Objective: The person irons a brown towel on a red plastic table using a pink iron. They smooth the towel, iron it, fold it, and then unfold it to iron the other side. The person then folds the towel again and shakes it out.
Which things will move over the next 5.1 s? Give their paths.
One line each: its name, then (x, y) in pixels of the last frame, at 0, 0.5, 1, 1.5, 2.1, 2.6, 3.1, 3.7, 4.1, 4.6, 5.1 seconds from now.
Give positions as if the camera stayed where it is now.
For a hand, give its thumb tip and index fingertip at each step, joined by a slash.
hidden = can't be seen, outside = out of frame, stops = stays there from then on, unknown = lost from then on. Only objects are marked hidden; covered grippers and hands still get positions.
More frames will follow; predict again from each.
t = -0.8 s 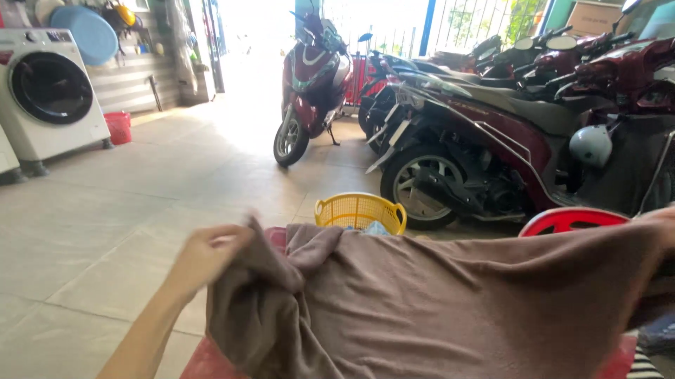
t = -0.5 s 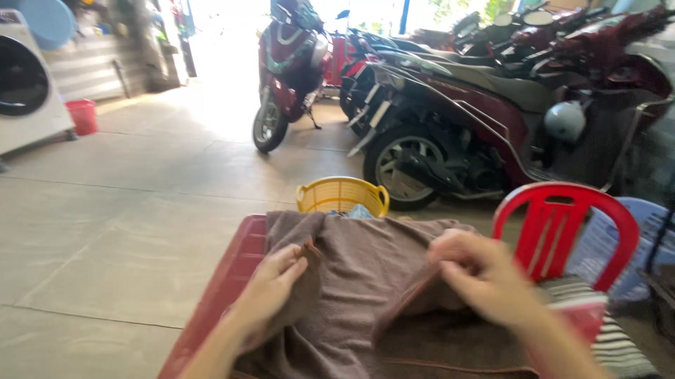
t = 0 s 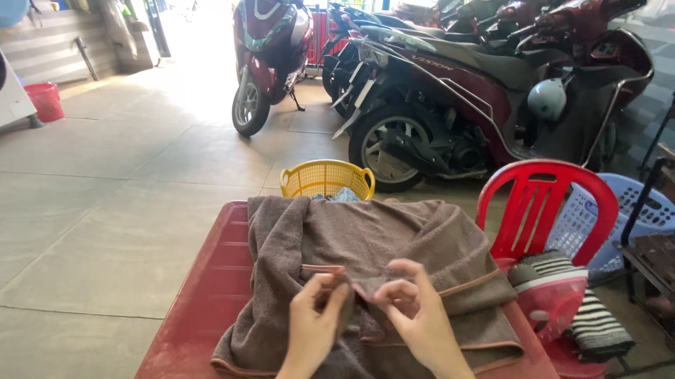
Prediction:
brown towel with orange trim: (364, 274) (384, 287) (386, 267) (384, 275) (393, 265) (392, 258) (393, 271) (330, 180) (323, 166) (351, 68) (340, 122)
left hand: (344, 283)/(347, 280) (286, 274)/(290, 263) (473, 320)/(454, 316) (436, 311)/(440, 298) (442, 299)/(450, 288) (441, 287)/(455, 283) (414, 170)/(427, 172) (127, 52)/(121, 49) (105, 83)/(102, 86) outside (161, 13)/(144, 9)
right hand: (389, 306)/(388, 273) outside (481, 309)/(479, 316) (450, 307)/(437, 293) (443, 301)/(427, 287) (428, 308)/(433, 281) (459, 290)/(458, 272) (560, 243)/(550, 234) (599, 132)/(602, 123) outside (560, 33)/(559, 31)

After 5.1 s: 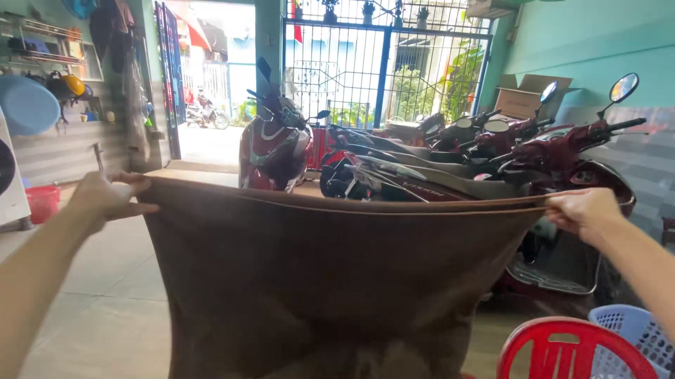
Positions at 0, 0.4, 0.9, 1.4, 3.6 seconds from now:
brown towel with orange trim: (332, 290) (331, 263) (337, 293) (336, 221) outside
left hand: (157, 188)/(141, 183) (158, 140)/(156, 131) (181, 204)/(180, 202) (141, 105)/(144, 108) outside
right hand: (546, 199)/(545, 196) (565, 170)/(555, 164) (528, 222)/(519, 213) (556, 123)/(552, 115) unknown

